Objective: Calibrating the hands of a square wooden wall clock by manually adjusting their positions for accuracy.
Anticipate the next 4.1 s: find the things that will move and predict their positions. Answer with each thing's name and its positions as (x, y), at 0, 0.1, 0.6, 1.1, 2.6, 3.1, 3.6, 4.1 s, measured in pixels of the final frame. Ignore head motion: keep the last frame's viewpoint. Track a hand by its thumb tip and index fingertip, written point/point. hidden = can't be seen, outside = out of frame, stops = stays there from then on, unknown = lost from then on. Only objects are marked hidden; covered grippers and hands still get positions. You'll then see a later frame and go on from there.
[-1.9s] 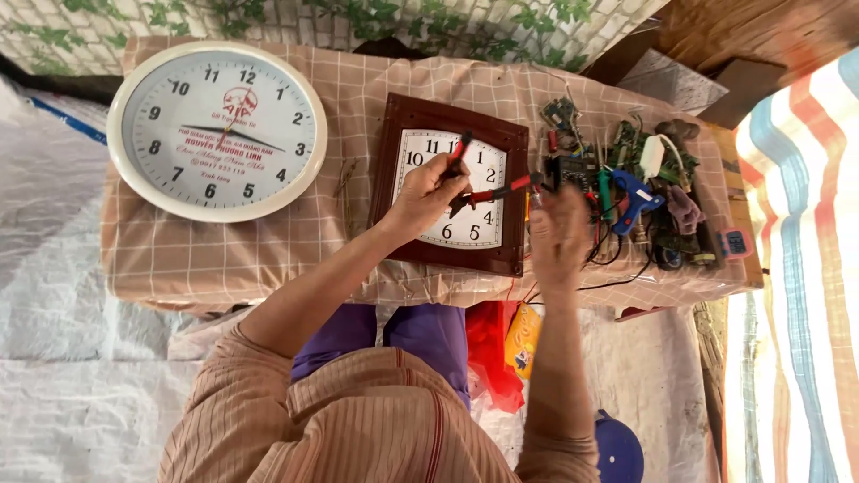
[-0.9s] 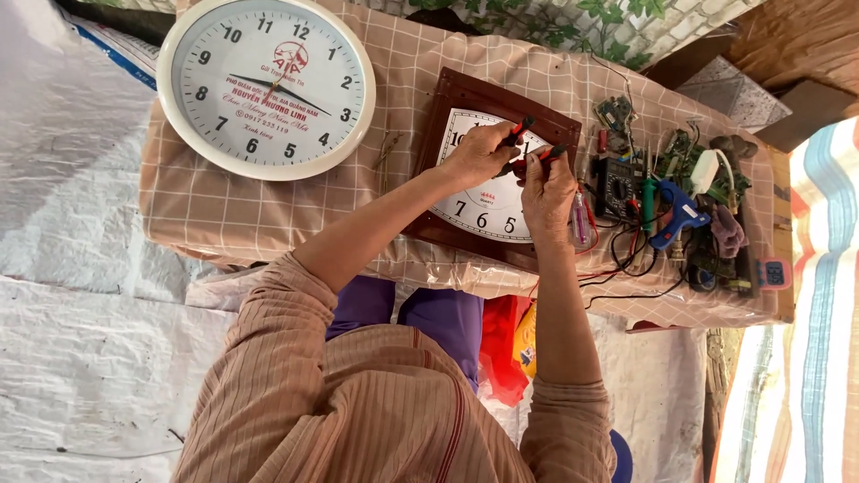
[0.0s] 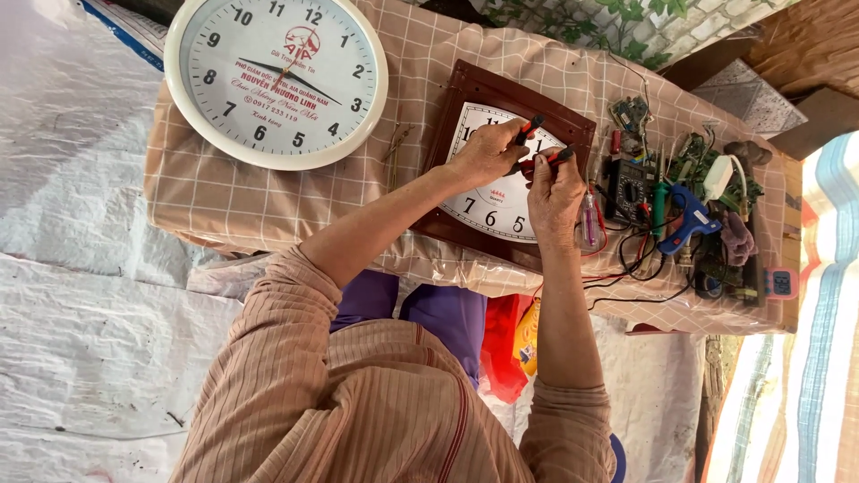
red and black pliers: (536, 153) (536, 153) (533, 152) (532, 155) (521, 154) (525, 152) (524, 148) (520, 146)
right hand: (545, 155)/(542, 157) (543, 154)/(541, 157) (540, 154)/(538, 158) (535, 157)/(534, 159) (535, 163)/(532, 163) (531, 159)/(528, 159) (510, 139)/(533, 95) (507, 129)/(513, 109)

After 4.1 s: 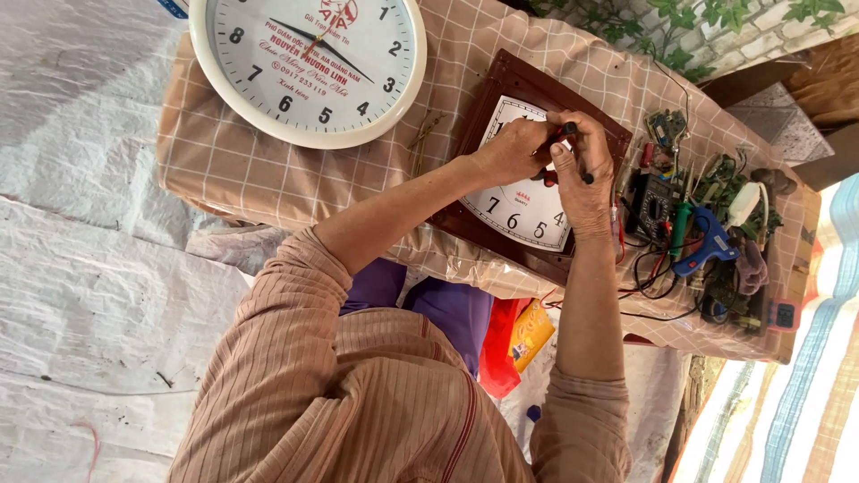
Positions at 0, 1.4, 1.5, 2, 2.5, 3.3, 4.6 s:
left hand: (555, 149)/(552, 152) (556, 145)/(564, 147) (557, 146)/(564, 148) (558, 150)/(570, 148) (560, 150)/(568, 151) (552, 191)/(558, 158) (548, 196)/(564, 165)
right hand: (552, 140)/(561, 119) (582, 149)/(599, 114) (583, 148)/(598, 113) (584, 148)/(598, 118) (570, 142)/(609, 101) (583, 139)/(597, 102) (568, 138)/(612, 116)

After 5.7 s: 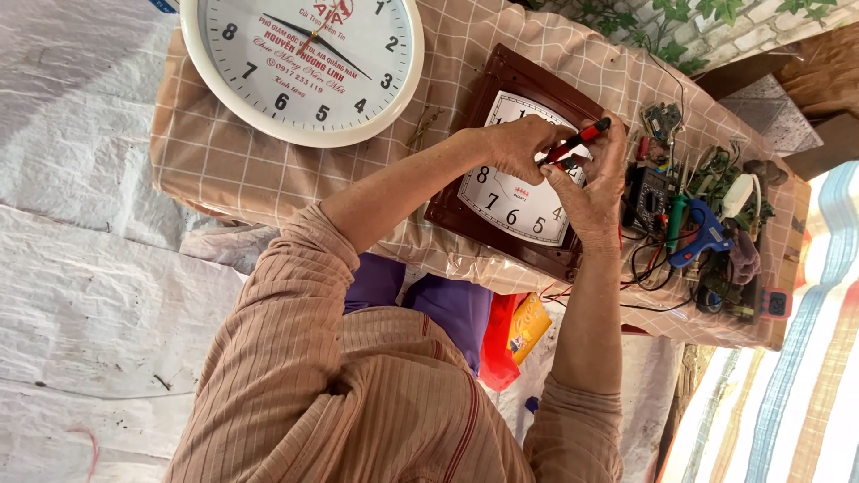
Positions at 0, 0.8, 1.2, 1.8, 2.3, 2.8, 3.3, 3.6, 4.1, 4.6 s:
left hand: (536, 180)/(566, 157) (541, 174)/(581, 147) (539, 175)/(582, 150) (553, 168)/(564, 135) (541, 154)/(546, 145) (550, 157)/(556, 147) (557, 158)/(562, 140) (556, 153)/(563, 135) (553, 153)/(563, 120) (543, 161)/(567, 131)
right hand: (538, 163)/(608, 109) (545, 147)/(622, 117) (544, 139)/(622, 118) (594, 142)/(598, 126) (608, 141)/(604, 133) (607, 144)/(604, 135) (618, 147)/(608, 140) (615, 152)/(606, 146) (610, 164)/(610, 160) (609, 159)/(608, 154)

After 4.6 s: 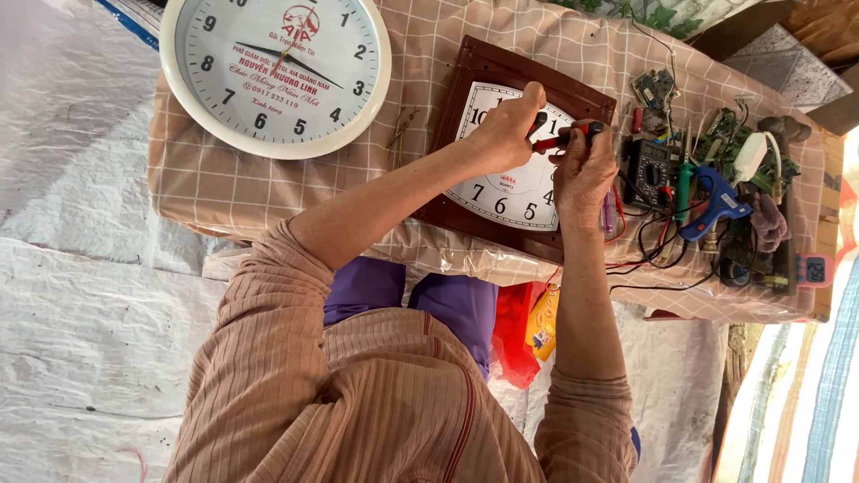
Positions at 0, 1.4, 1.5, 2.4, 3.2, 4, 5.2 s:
left hand: (518, 145)/(535, 111) (522, 133)/(533, 129) (521, 134)/(533, 129) (520, 133)/(534, 127) (524, 129)/(538, 122) (536, 167)/(551, 62) (515, 143)/(532, 124)
right hand: (577, 132)/(575, 127) (570, 139)/(572, 135) (569, 139)/(571, 136) (563, 144)/(564, 142) (562, 144)/(562, 145) (538, 146)/(546, 147) (565, 100)/(571, 94)

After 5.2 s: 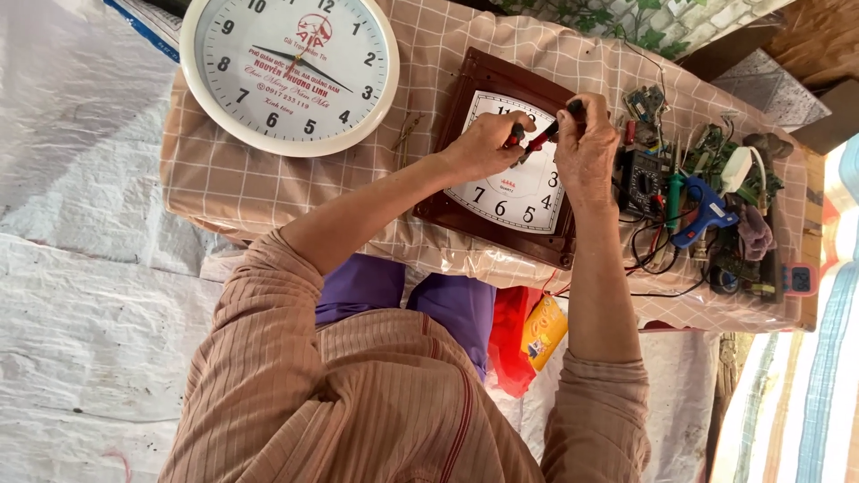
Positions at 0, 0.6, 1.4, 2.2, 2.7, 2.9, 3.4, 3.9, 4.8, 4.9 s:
red and black pliers: (534, 140) (538, 138) (543, 137) (547, 138) (546, 138) (547, 137) (546, 138) (544, 139) (552, 208) (539, 213)
left hand: (516, 147)/(533, 129) (522, 144)/(530, 136) (525, 146)/(536, 139) (531, 149)/(541, 137) (536, 148)/(546, 138) (536, 148)/(543, 138) (530, 150)/(542, 137) (527, 145)/(544, 135) (516, 206)/(526, 194) (510, 214)/(518, 204)
right hand: (564, 106)/(571, 101) (573, 109)/(577, 108) (577, 116)/(582, 116) (577, 121)/(579, 121) (581, 125)/(582, 125) (582, 128)/(584, 126) (581, 137)/(586, 131) (577, 137)/(584, 137) (571, 237)/(588, 230) (538, 258)/(554, 252)

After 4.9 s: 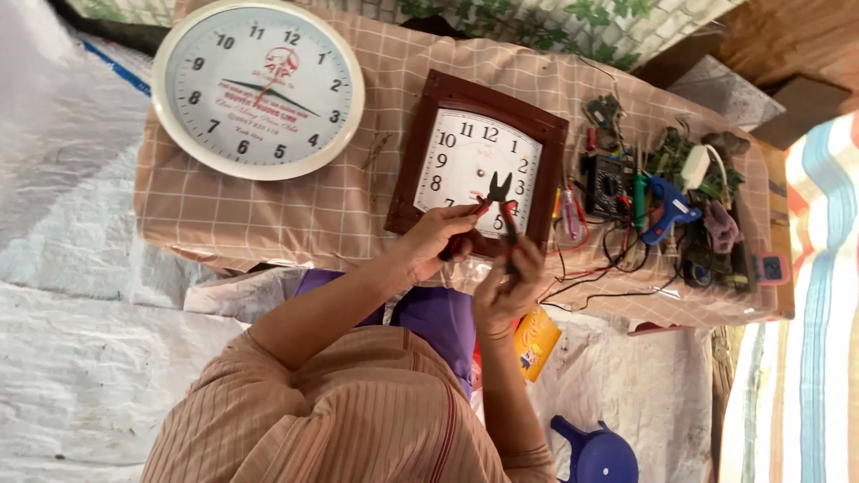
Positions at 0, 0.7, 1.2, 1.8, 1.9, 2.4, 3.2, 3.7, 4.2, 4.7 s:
red and black pliers: (491, 213) (480, 228) (602, 229) (646, 257) (656, 259) (662, 245) (664, 244) stops
left hand: (475, 220)/(484, 210) (466, 237)/(467, 211) (453, 254)/(458, 227) (361, 221)/(353, 191) (359, 219)/(351, 191) (355, 226)/(354, 194) (358, 226)/(354, 208) (365, 223)/(359, 201) (358, 215)/(356, 193) (370, 169)/(371, 158)
right hand: (503, 258)/(516, 251) (465, 255)/(489, 235) (598, 237)/(613, 220) (647, 263)/(660, 251) (656, 268)/(668, 258) (670, 249)/(675, 239) (669, 258)/(685, 242) (504, 268)/(498, 253) (471, 302)/(461, 294) (445, 321)/(435, 314)

